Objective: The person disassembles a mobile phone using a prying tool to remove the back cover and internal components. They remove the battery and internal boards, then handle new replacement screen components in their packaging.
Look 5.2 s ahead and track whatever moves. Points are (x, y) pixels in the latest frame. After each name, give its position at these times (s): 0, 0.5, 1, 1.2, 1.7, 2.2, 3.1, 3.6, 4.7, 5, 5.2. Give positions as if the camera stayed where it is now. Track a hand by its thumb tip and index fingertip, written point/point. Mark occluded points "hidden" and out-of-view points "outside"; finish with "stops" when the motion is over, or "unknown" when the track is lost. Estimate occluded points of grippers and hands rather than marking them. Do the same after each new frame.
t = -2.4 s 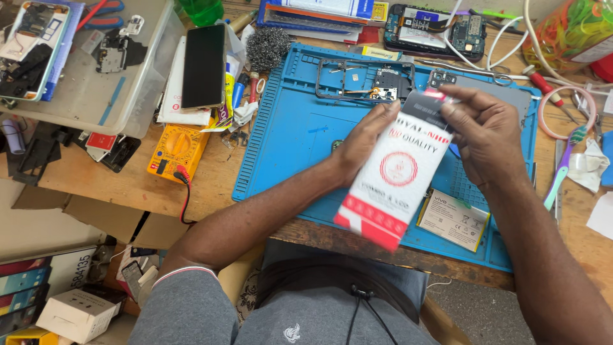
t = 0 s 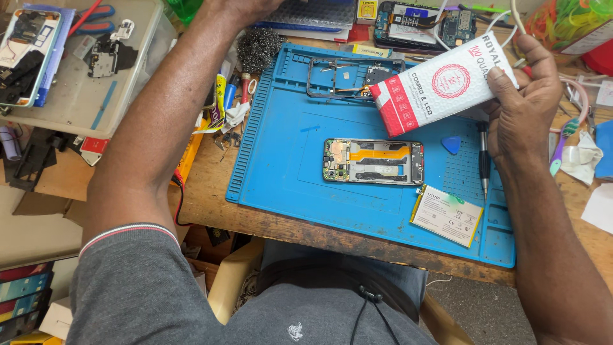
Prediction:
white and red Royal screen sleeve: (443, 84) (426, 103) (399, 101) stops
white and orange Nexsa screen sleeve: hidden (330, 9) (468, 80) (472, 83) (411, 77) (380, 81) (389, 184) (388, 191) stops
orange-backed replacement screen: hidden hidden hidden hidden (456, 111) (536, 75) (431, 98) (454, 92) (452, 96) stops
right hand: (493, 72)/(522, 36) (465, 92)/(485, 56) (568, 62)/(548, 34) (534, 73)/(532, 43) (465, 103)/(438, 93) (564, 84)/(571, 55) (458, 94)/(466, 59) (500, 75)/(504, 44) (493, 79)/(498, 49) (492, 79)/(496, 51) (490, 81)/(494, 53)

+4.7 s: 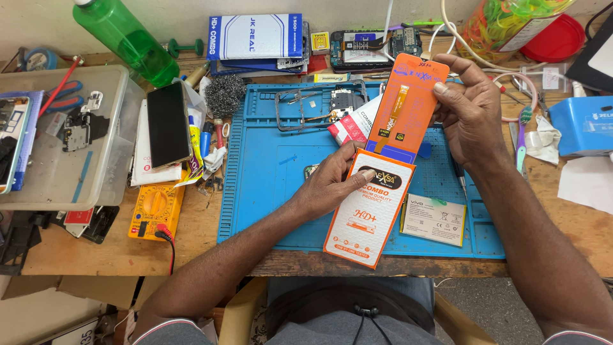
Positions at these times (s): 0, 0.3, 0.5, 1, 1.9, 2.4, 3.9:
white and red Royal screen sleeve: (356, 125) (356, 125) (356, 125) (356, 125) (356, 125) (396, 115) (355, 96)
white and orange Nexsa screen sleeve: (369, 209) (369, 209) (370, 209) (363, 205) (312, 72) (268, 44) (259, 66)
orange-backed replacement screen: (407, 107) (406, 108) (406, 109) (392, 120) hidden hidden hidden
left hand: (370, 173)/(373, 157) (371, 174)/(373, 157) (371, 173)/(373, 156) (359, 153)/(373, 153) (305, 60)/(296, 39) (332, 62)/(324, 21) (342, 119)/(357, 65)
right hand: (438, 88)/(437, 60) (437, 88)/(436, 62) (436, 90)/(435, 64) (415, 107)/(411, 80) (412, 108)/(411, 86) (427, 128)/(424, 76) (464, 73)/(459, 85)

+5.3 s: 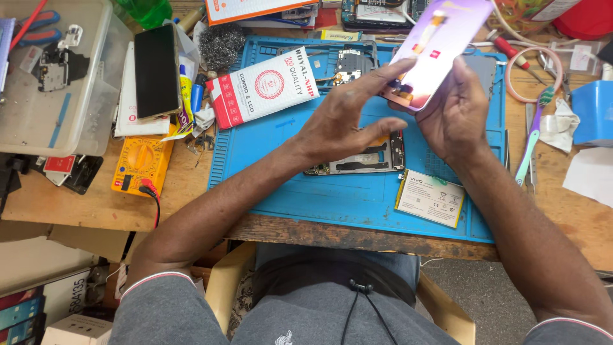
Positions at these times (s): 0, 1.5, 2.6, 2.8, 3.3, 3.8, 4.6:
black replacement screen with purple back: (436, 50) (433, 56) (503, 135) (502, 146) (457, 114) (439, 117) (354, 100)
opened phone chassis with orange flex cable: (362, 156) (362, 156) (363, 136) (375, 108) (360, 120) (358, 119) (341, 115)
left hand: (401, 125)/(406, 62) (370, 99)/(372, 71) (347, 151)/(337, 102) (347, 99)/(341, 99) (322, 84)/(334, 99) (313, 83)/(328, 97) (305, 82)/(328, 87)
right hand: (463, 59)/(421, 43) (450, 63)/(444, 49) (533, 159)/(497, 133) (540, 172)/(487, 134) (438, 167)/(470, 108) (428, 178)/(467, 107) (366, 153)/(373, 64)

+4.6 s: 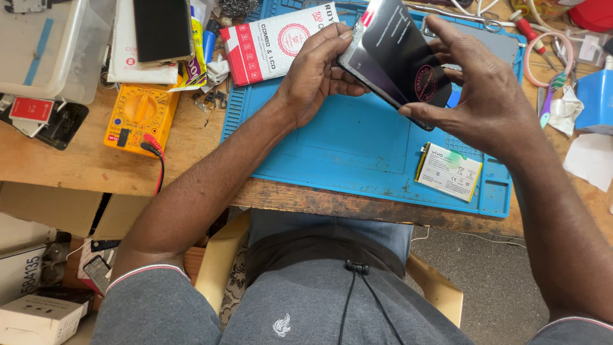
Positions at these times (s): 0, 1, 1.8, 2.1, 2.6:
black replacement screen with purple back: (397, 58) (389, 65) (417, 45) (420, 45) hidden
opened phone chassis with orange flex cable: (369, 79) (384, 71) (414, 52) (417, 51) (352, 68)
left hand: (344, 34)/(365, 43) (353, 37)/(367, 24) (389, 85)/(389, 49) (392, 87)/(386, 42) (302, 36)/(360, 21)
right hand: (402, 116)/(430, 16) (428, 102)/(430, 67) (426, 100)/(428, 86) (424, 103)/(429, 87) (386, 145)/(395, 120)

